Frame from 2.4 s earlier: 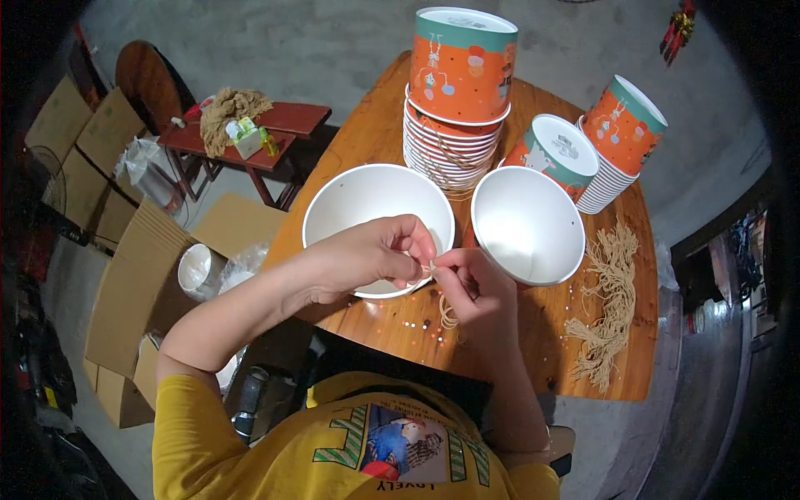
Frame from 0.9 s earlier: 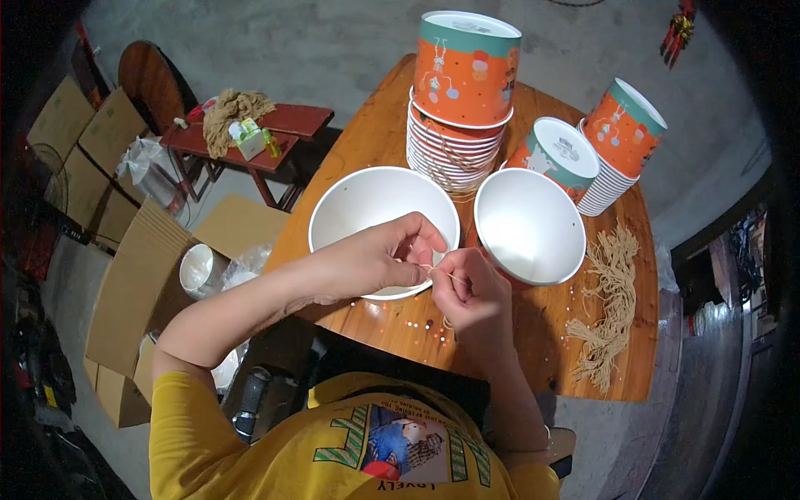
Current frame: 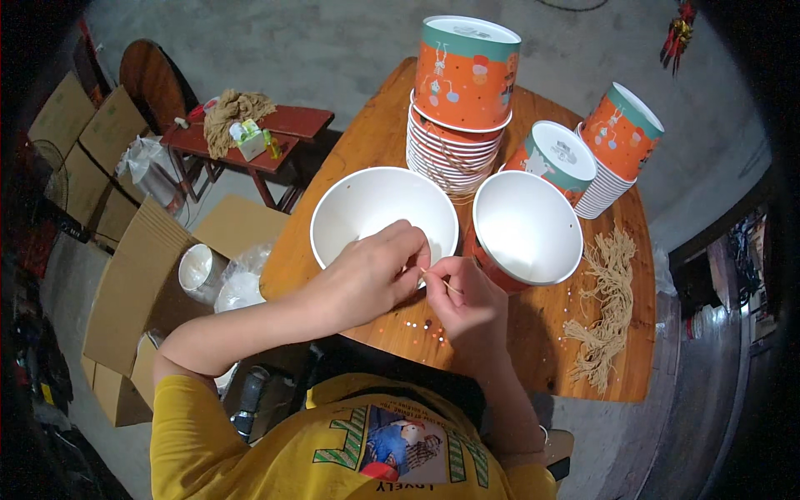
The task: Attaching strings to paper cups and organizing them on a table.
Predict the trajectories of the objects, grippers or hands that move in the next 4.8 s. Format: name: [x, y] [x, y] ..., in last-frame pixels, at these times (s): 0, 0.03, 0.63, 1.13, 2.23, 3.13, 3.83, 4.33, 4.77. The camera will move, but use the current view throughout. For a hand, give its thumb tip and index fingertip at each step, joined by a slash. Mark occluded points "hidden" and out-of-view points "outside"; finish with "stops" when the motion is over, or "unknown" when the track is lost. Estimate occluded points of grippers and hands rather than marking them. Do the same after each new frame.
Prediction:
orange and teal paper cup: [384, 222] [384, 222] [385, 223] [384, 220] [380, 225] [384, 224] [391, 232] [390, 237] [399, 239]
piece of tan twine: [440, 282] [441, 282] [439, 286] [450, 284] [433, 275] [447, 300] [453, 304] [448, 312] [449, 322]
left hand: [417, 275]/[415, 265] [417, 276]/[415, 265] [417, 273]/[413, 265] [420, 281]/[427, 253] [422, 277]/[429, 250] [422, 274]/[422, 269] [430, 295]/[428, 269] [433, 307]/[447, 289] [434, 313]/[440, 298]
right hand: [431, 279]/[440, 275] [431, 279]/[440, 275] [426, 282]/[436, 278] [435, 275]/[443, 274] [435, 279]/[442, 269] [453, 275]/[461, 267] [467, 277]/[472, 271] [455, 286]/[464, 272] [451, 289]/[458, 279]

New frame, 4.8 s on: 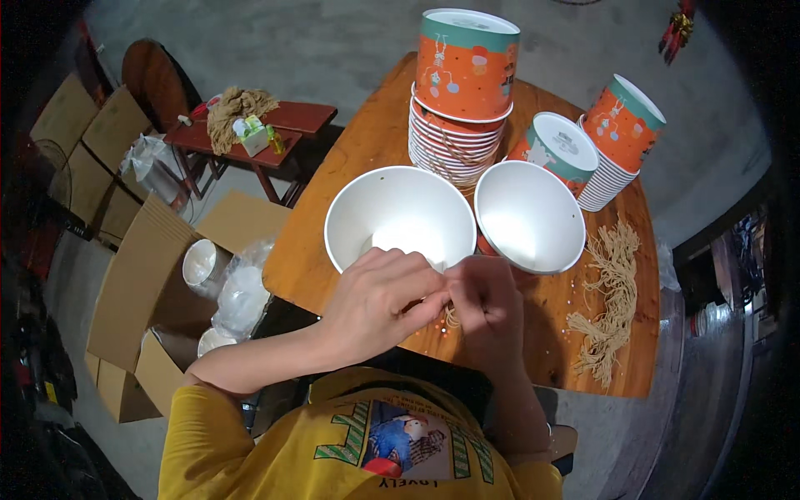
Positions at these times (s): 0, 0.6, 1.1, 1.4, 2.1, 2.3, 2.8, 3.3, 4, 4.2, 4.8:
orange and teal paper cup: [400, 229] [414, 244] [394, 220] [380, 214] [389, 231] [373, 237] [382, 235] stops
piece of tan twine: [450, 311] [469, 324] [483, 263] [507, 250] [498, 270] [518, 239] [439, 245] [443, 248] [435, 239] stops
left hand: [435, 303]/[441, 287] [417, 312]/[415, 308] [357, 274]/[363, 270] [331, 251]/[336, 239] [304, 250]/[321, 239] [287, 231]/[308, 225] [414, 296]/[434, 268] [423, 302]/[424, 291] [411, 279]/[418, 267] [411, 278]/[418, 266] [416, 271]/[408, 270]
right hand: [451, 278]/[459, 267] [467, 278]/[466, 265] [611, 242]/[600, 236] [641, 248]/[633, 237] [621, 257]/[616, 251] [639, 238]/[631, 230] [440, 306]/[446, 302] [436, 312]/[440, 308] [428, 301]/[440, 297] [427, 300]/[439, 297] [426, 296]/[437, 291]

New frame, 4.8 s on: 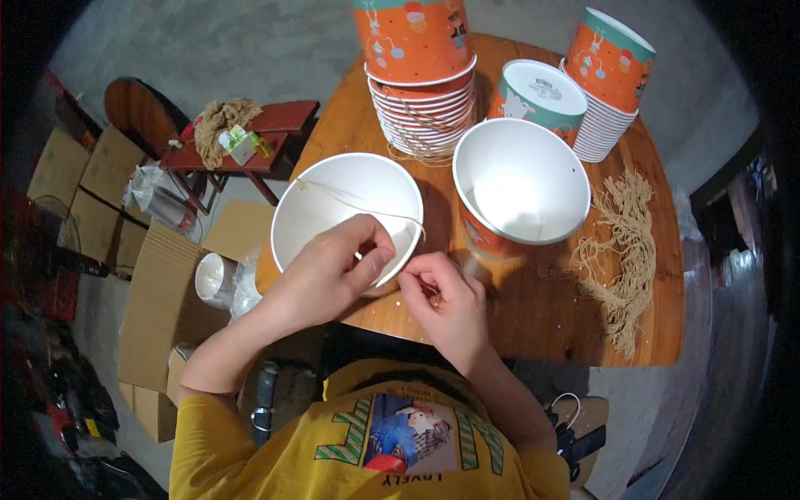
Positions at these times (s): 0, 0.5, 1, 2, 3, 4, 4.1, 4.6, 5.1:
piece of tan twine: [398, 217] [348, 199] [345, 201] [382, 204] [358, 206] [375, 213] [376, 212] [360, 209] [360, 206]
left hand: [386, 256]/[379, 255] [398, 246]/[405, 241] [416, 250]/[420, 249] [416, 262]/[419, 253] [415, 258]/[421, 251] [426, 284]/[434, 277] [429, 284]/[433, 278] [424, 261]/[426, 258] [424, 274]/[426, 255]
right hand: [404, 280]/[414, 274] [412, 278]/[421, 273] [416, 257]/[427, 250] [435, 275]/[442, 252] [419, 279]/[422, 271] [450, 266]/[454, 259] [451, 265]/[456, 259] [441, 273]/[449, 266] [436, 281]/[442, 256]

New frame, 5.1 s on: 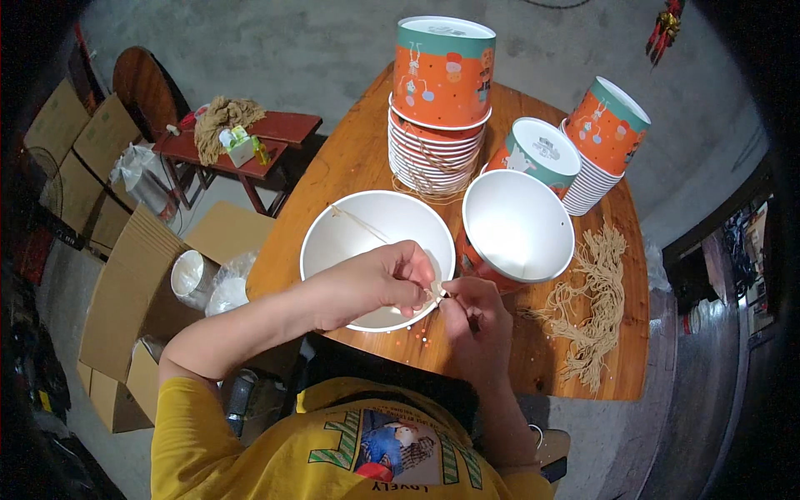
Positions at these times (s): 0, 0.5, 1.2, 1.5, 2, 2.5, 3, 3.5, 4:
left hand: [427, 301]/[430, 284] [424, 304]/[425, 284] [420, 301]/[421, 287] [419, 302]/[417, 291] [425, 303]/[428, 277] [430, 304]/[433, 260] [430, 302]/[437, 262] [429, 308]/[440, 273] [429, 305]/[436, 282]
right hand: [434, 309]/[443, 287] [434, 303]/[446, 295] [432, 303]/[444, 299] [431, 306]/[442, 302] [439, 303]/[446, 297] [440, 306]/[459, 295] [439, 311]/[457, 295] [447, 308]/[456, 300] [456, 304]/[461, 300]

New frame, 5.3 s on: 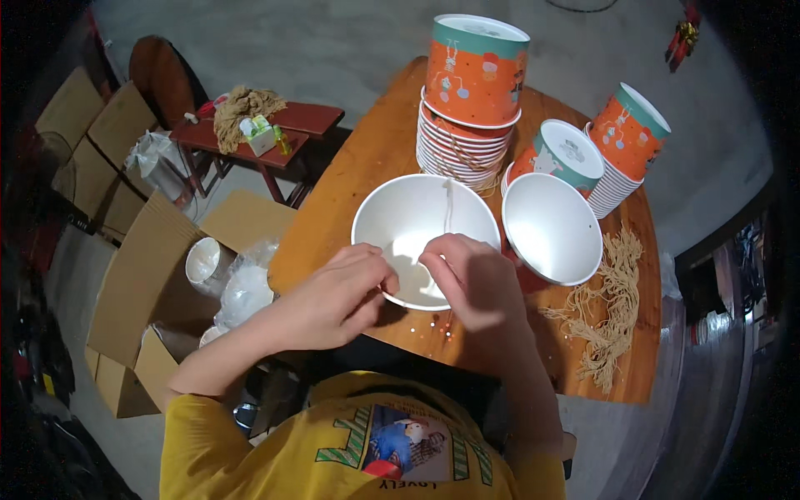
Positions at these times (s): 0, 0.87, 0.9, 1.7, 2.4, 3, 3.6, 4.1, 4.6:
orange and teal paper cup: [422, 240] [411, 247] [410, 247] [399, 64] [481, 34] outside outside [476, 39] [473, 73]
piece of tan twine: [448, 219] [431, 222] [432, 222] hidden hidden [501, 50] [497, 46] [463, 101] hidden
left hand: [385, 308]/[391, 293] [390, 323]/[385, 308] [388, 322]/[384, 309] [355, 35]/[378, 41] [417, 74]/[430, 78] [498, 61]/[485, 29] [446, 70]/[444, 65] [414, 79]/[409, 78] [431, 193]/[434, 182]
right hand: [433, 264]/[437, 259] [424, 247]/[435, 254] [422, 249]/[433, 256] [538, 111]/[511, 113] [525, 79]/[519, 82] [559, 44]/[551, 47] [571, 52]/[564, 54] [525, 82]/[513, 94] [611, 187]/[599, 198]

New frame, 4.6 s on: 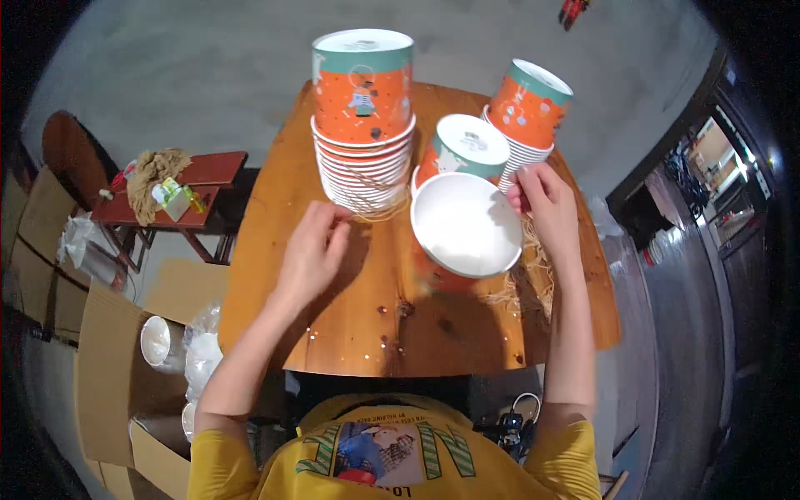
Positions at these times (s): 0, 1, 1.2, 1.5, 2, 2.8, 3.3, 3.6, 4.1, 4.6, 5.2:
orange and teal paper cup: [465, 229] [465, 229] [465, 229] [465, 229] [465, 229] [465, 229] [460, 231] [443, 233] [433, 240] stops
piece of tan twine: [520, 215] [508, 287] [481, 325] [475, 305] [519, 203] [463, 302] [471, 298] [470, 291] [478, 294] stops
left hand: [346, 225]/[346, 213] [474, 334]/[488, 299] [469, 336]/[476, 312] [442, 321]/[445, 322] [460, 216]/[468, 217] [455, 340]/[470, 313] [409, 259]/[435, 239] [421, 262]/[436, 253] [406, 256]/[432, 238] [422, 265]/[434, 252] [439, 266]/[450, 248]
right hand: [523, 169]/[514, 183] [493, 326]/[492, 314] [491, 321]/[489, 317] [498, 304]/[499, 303] [561, 207]/[563, 207] [471, 337]/[470, 290] [472, 304]/[472, 304] [473, 294]/[472, 292] [463, 286]/[471, 279] [465, 280]/[472, 277] [455, 285]/[465, 278]

